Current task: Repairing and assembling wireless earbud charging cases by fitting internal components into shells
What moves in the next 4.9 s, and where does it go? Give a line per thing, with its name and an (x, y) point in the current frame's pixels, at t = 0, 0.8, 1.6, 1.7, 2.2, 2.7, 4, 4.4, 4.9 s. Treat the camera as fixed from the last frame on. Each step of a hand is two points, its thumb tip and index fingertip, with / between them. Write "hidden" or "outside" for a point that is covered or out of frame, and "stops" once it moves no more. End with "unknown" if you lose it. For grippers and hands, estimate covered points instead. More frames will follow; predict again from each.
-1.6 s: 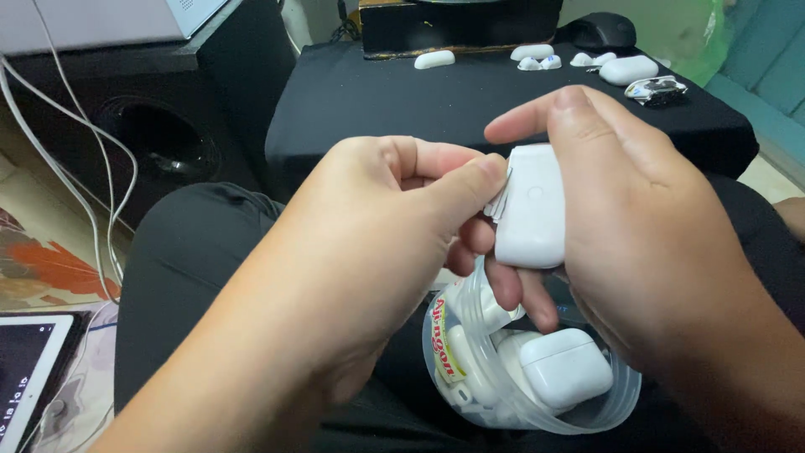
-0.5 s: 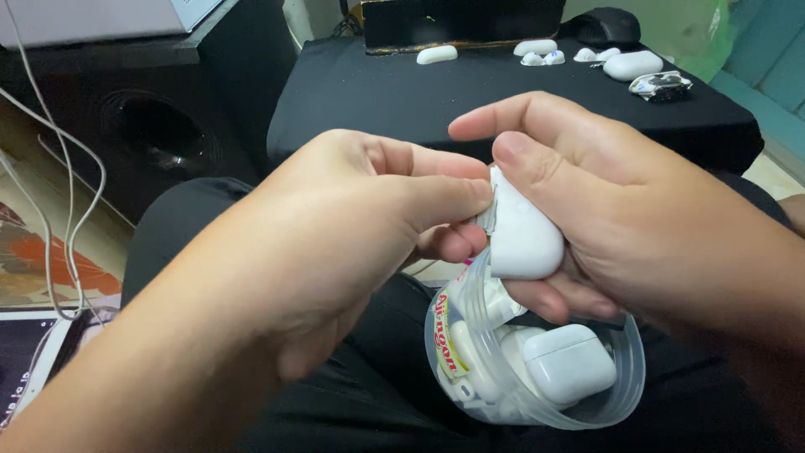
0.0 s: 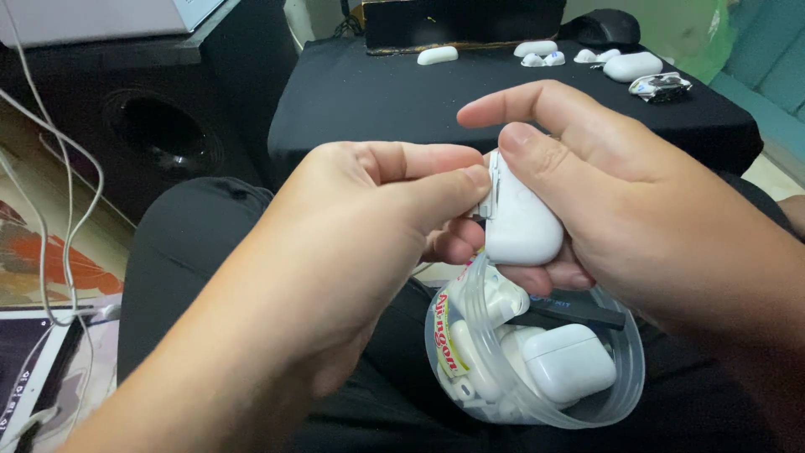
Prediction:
white earbud case body: (522, 216) (562, 216) (572, 223) (568, 222) (646, 268) (653, 227) (693, 186) (675, 179) (698, 171)
small metal hinge: (487, 191) (538, 193) (559, 200) (563, 194) (656, 242) hidden (711, 156) (690, 143) (713, 134)
white lid liner with blue marks: (543, 59) (543, 59) (543, 59) (543, 59) (543, 59) (525, 86) hidden hidden hidden
left hand: (486, 175)/(507, 181) (514, 187)/(532, 187) (536, 184)/(567, 177) (525, 172)/(537, 174) (524, 65)/(534, 54) (502, 89)/(506, 94) (464, 272)/(469, 255) (465, 285)/(477, 265) (467, 272)/(473, 266)
right hand: (504, 127)/(459, 128) (548, 149)/(514, 129) (548, 79)/(411, 160) (535, 106)/(470, 211) (602, 205)/(549, 206) (631, 175)/(616, 167) (699, 152)/(633, 136) (675, 142)/(615, 117) (681, 132)/(634, 108)

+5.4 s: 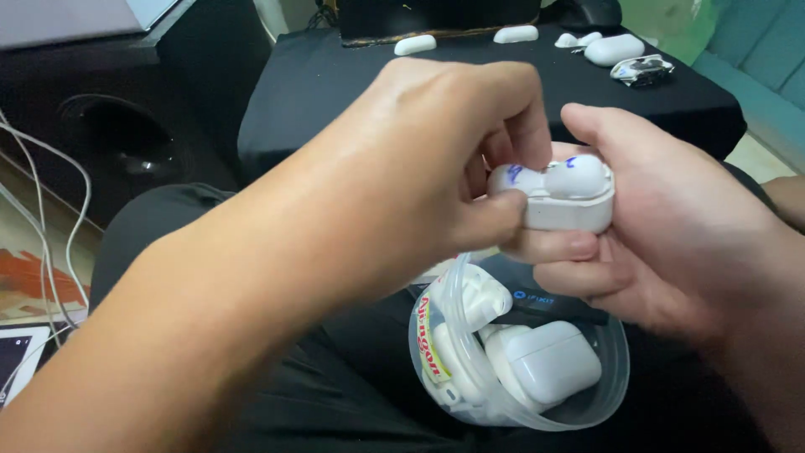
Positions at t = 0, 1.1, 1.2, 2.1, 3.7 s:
white earbud case body: (566, 210) (566, 139) (581, 136) (558, 118) (584, 196)
small metal hinge: hidden (535, 77) (548, 71) (556, 82) hidden
white lid liner with blue marks: (551, 179) (527, 100) hidden hidden (573, 151)
left hand: (490, 201)/(522, 171) (544, 135)/(532, 69) (544, 131)/(531, 70) (517, 86)/(490, 67) (510, 34)/(487, 64)
right hand: (552, 114)/(498, 180) (589, 67)/(513, 96) (597, 58)/(447, 38) (542, 134)/(519, 5) (584, 142)/(557, 188)

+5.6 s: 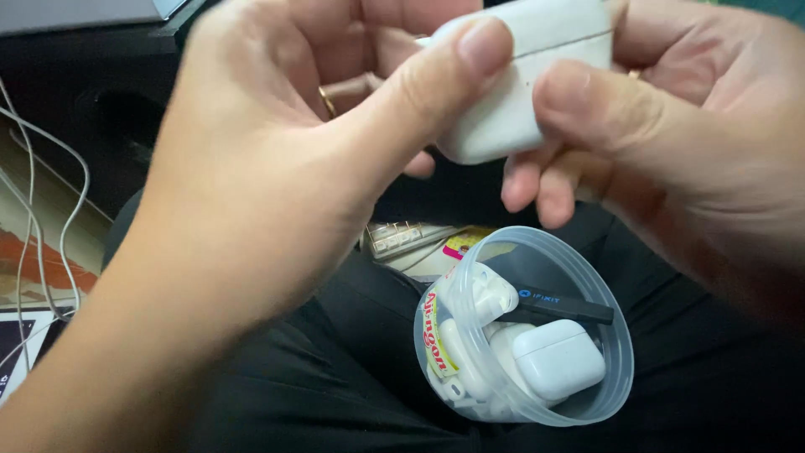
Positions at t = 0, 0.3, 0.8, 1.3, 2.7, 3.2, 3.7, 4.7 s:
white earbud case body: (516, 107) (490, 168) (549, 124) (508, 311) stops
small metal hinge: hidden (478, 127) hidden hidden (513, 306) stops
white case lid shell: (535, 25) (476, 93) (547, 75) hidden hidden hidden hidden hidden
case inner assembly with battery: (646, 81) (646, 81) (646, 81) (646, 81) (646, 81) (637, 75) (510, 93) (434, 125)
left hand: (458, 55)/(474, 77) (423, 54)/(470, 122) (190, 5)/(246, 53) (342, 124)/(366, 156) (421, 144)/(449, 188) (437, 157)/(453, 193) (434, 138)/(439, 98) (426, 138)/(436, 132)
right hand: (728, 120)/(684, 80) (523, 163)/(516, 73) (576, 114)/(565, 57) (676, 38)/(642, 56) unknown

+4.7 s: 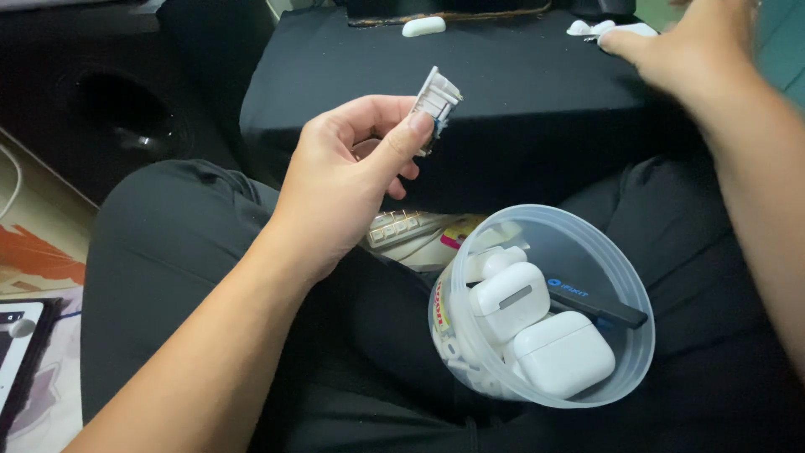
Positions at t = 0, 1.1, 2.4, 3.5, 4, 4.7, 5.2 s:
case inner assembly with battery: (434, 107) (690, 52) (474, 43) (535, 54) (750, 37) (693, 93) (662, 87)
white earbud case body: (633, 34) hidden (516, 81) (550, 94) (730, 77) (697, 123) (669, 120)
left hand: (425, 121)/(436, 116) (456, 36)/(455, 38) outside/(458, 63) (489, 63)/(529, 102) (568, 50)/(572, 51) (587, 70)/(587, 66) (506, 90)/(503, 73)
right hand: (603, 36)/(671, 5) outside/(783, 26) (542, 18)/(460, 27) (576, 17)/(468, 59) (784, 22)/(682, 23) (733, 68)/(666, 67) (709, 56)/(633, 63)

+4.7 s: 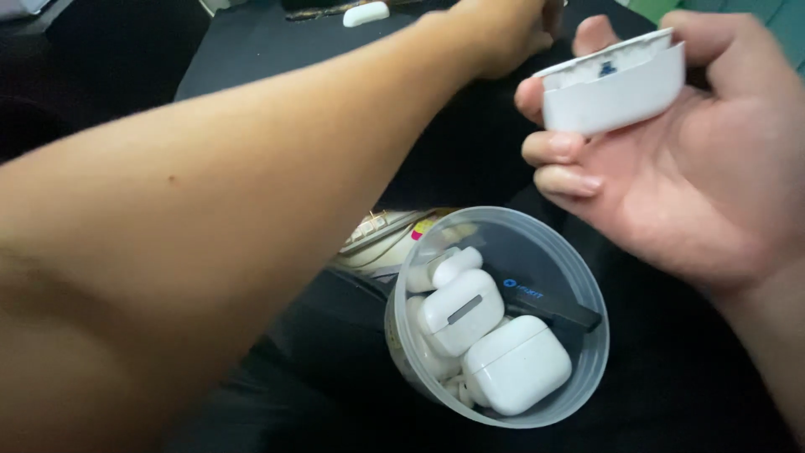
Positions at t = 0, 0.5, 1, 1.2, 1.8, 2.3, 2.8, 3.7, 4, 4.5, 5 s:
case inner assembly with battery: (606, 62) (564, 58) (498, 43) (453, 64) (467, 51) (427, 68) (438, 69) hidden hidden hidden hidden
white earbud case body: (614, 96) (577, 94) (513, 80) (473, 103) (490, 90) (433, 132) (429, 140) (424, 130) (428, 120) (498, 120) (495, 127)
small metal hinge: hidden hidden (366, 115) (333, 135) (350, 133) (385, 104) (397, 107) (379, 87) (385, 83) (443, 94) (446, 110)
left hand: (537, 40)/(538, 36) (450, 71)/(445, 53) (355, 92)/(364, 85) (354, 134)/(345, 144) (321, 107)/(336, 87) (383, 41)/(381, 38) (386, 40)/(406, 57) (353, 20)/(368, 57) (354, 20)/(365, 47) (420, 29)/(418, 58) (416, 47)/(413, 66)
right hand: (654, 28)/(586, 33) (620, 17)/(545, 33) (550, 8)/(482, 20) (507, 11)/(435, 36) (517, 4)/(440, 35) (432, 55)/(313, 80) (406, 91)/(302, 105) (405, 45)/(280, 98) (383, 31)/(245, 25) outside/(418, 92) (487, 30)/(475, 149)

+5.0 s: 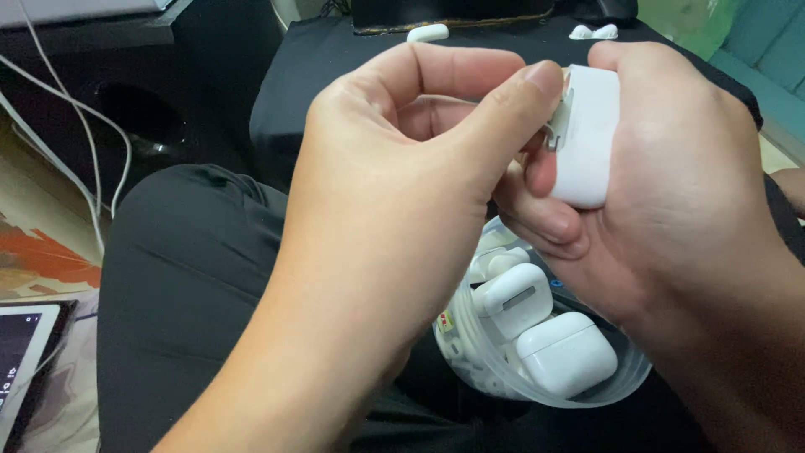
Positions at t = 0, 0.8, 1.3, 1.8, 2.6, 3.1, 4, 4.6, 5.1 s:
case inner assembly with battery: hidden (627, 204) (619, 160) (609, 104) (612, 105) (614, 106) hidden hidden hidden
white earbud case body: (585, 136) (637, 207) (643, 191) (613, 133) (589, 158) (604, 140) (598, 166) (593, 150) (575, 170)
small metal hinge: (558, 116) (620, 167) (624, 134) (629, 89) (599, 73) (612, 68) (640, 57) (591, 97) (564, 147)
white lid liner with glue stain: (594, 33) (594, 33) (599, 65) (484, 93) hidden hidden hidden hidden (629, 155)
left hand: (552, 66)/(531, 81) (591, 72)/(597, 52) (577, 57)/(577, 59) (467, 100)/(467, 98) (549, 107)/(548, 62) (558, 108)/(551, 24) (581, 101)/(582, 64) (563, 31)/(571, 36) (431, 42)/(435, 41)
right hand: (584, 59)/(570, 151) (614, 107)/(588, 158) (617, 147)/(588, 135) (602, 42)/(550, 70) outside/(549, 97) (638, 0)/(540, 71) outside (601, 67)/(542, 86) (536, 212)/(517, 116)

